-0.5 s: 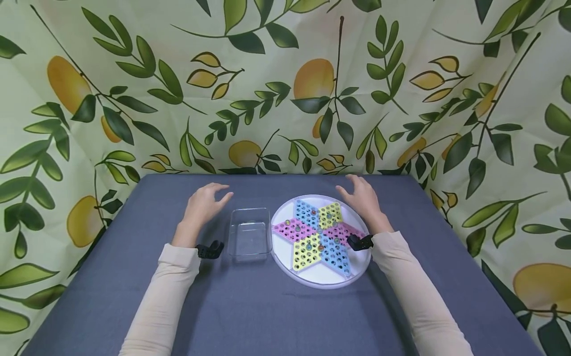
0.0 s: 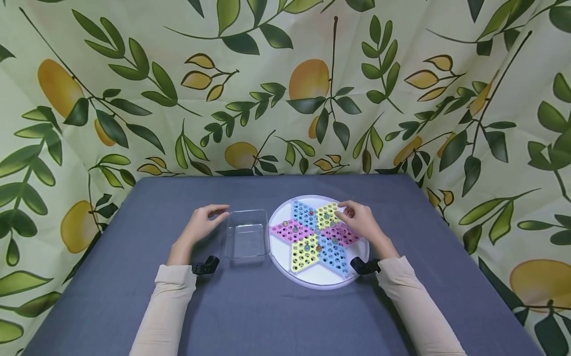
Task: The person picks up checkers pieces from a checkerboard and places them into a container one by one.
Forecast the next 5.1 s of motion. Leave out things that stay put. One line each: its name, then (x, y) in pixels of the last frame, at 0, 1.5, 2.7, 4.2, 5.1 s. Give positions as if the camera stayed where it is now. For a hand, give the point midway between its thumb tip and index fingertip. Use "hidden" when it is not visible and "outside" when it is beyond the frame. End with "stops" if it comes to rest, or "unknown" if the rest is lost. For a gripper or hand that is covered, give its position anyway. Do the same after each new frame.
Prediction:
green glass marble: (335, 241) (334, 240) (324, 231) (288, 225) (268, 234)
left hand: (228, 211) (234, 217) stops
right hand: (342, 212) (337, 244) (330, 233) (292, 227) (271, 237)

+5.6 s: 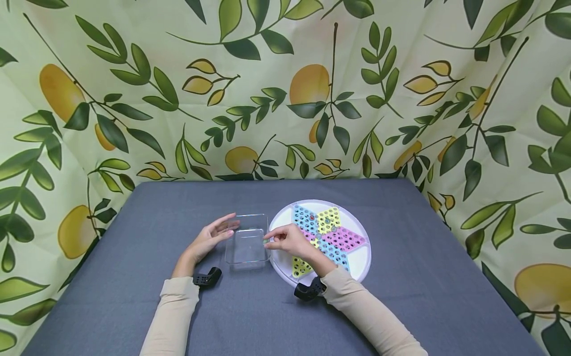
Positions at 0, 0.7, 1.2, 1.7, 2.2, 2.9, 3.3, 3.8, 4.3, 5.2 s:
green glass marble: (265, 242) (235, 263) stops
right hand: (265, 246) (265, 247) (276, 242) (295, 234) (310, 233) (320, 236) (320, 237) (320, 239) (320, 240) (321, 235)

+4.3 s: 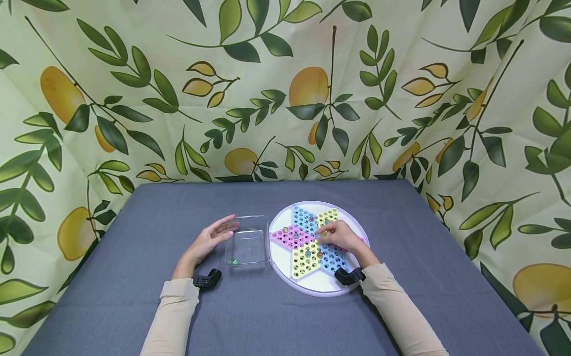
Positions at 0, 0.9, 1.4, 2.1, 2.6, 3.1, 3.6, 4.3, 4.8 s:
dark glass marble: (318, 237) (318, 232) (315, 230) (303, 227) (292, 230) (282, 233) (273, 236) (263, 247) (241, 242)
right hand: (320, 240) (320, 236) (317, 232) (307, 230) (296, 232) (285, 236) (274, 240) (264, 250) (268, 248)

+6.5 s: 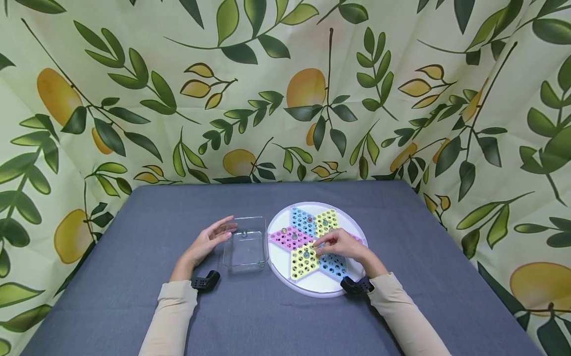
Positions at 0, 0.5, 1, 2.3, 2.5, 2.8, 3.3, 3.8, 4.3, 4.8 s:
red glass marble: (318, 255) (318, 255) (318, 254) (310, 238) (307, 237) (303, 234) (291, 235) (283, 237) (272, 239) (264, 244)
right hand: (319, 252) (320, 258) (320, 259) (313, 242) (310, 241) (306, 238) (294, 239) (285, 240) (273, 244) (265, 248)

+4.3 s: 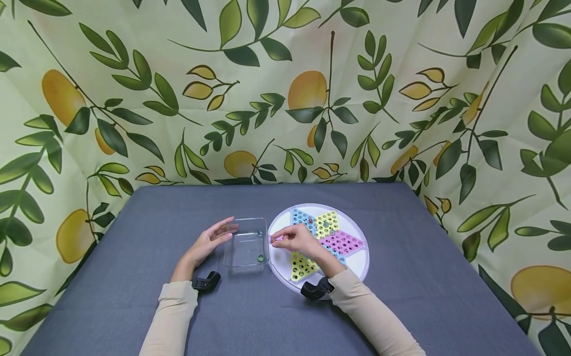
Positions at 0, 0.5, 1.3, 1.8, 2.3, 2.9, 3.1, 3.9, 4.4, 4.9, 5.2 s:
red glass marble: (272, 240) (264, 245) (235, 254) stops
right hand: (274, 245) (265, 249) (270, 249) (290, 242) (305, 241) (307, 251) (307, 254) (309, 262) (309, 260) (307, 256) (306, 252)

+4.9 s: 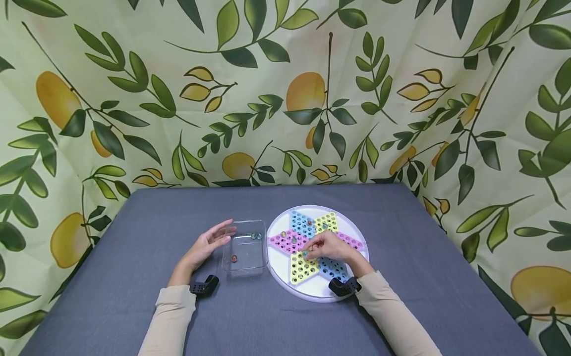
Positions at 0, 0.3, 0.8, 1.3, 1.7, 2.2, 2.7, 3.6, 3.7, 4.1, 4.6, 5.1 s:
blue glass marble: (304, 253) (302, 250) (295, 244) (288, 243) (279, 241) (272, 241) (265, 245) (239, 265) stops
right hand: (307, 258) (305, 254) (297, 250) (291, 248) (283, 245) (274, 245) (266, 248) (264, 251) (266, 250) (279, 241) (291, 237) (296, 237)

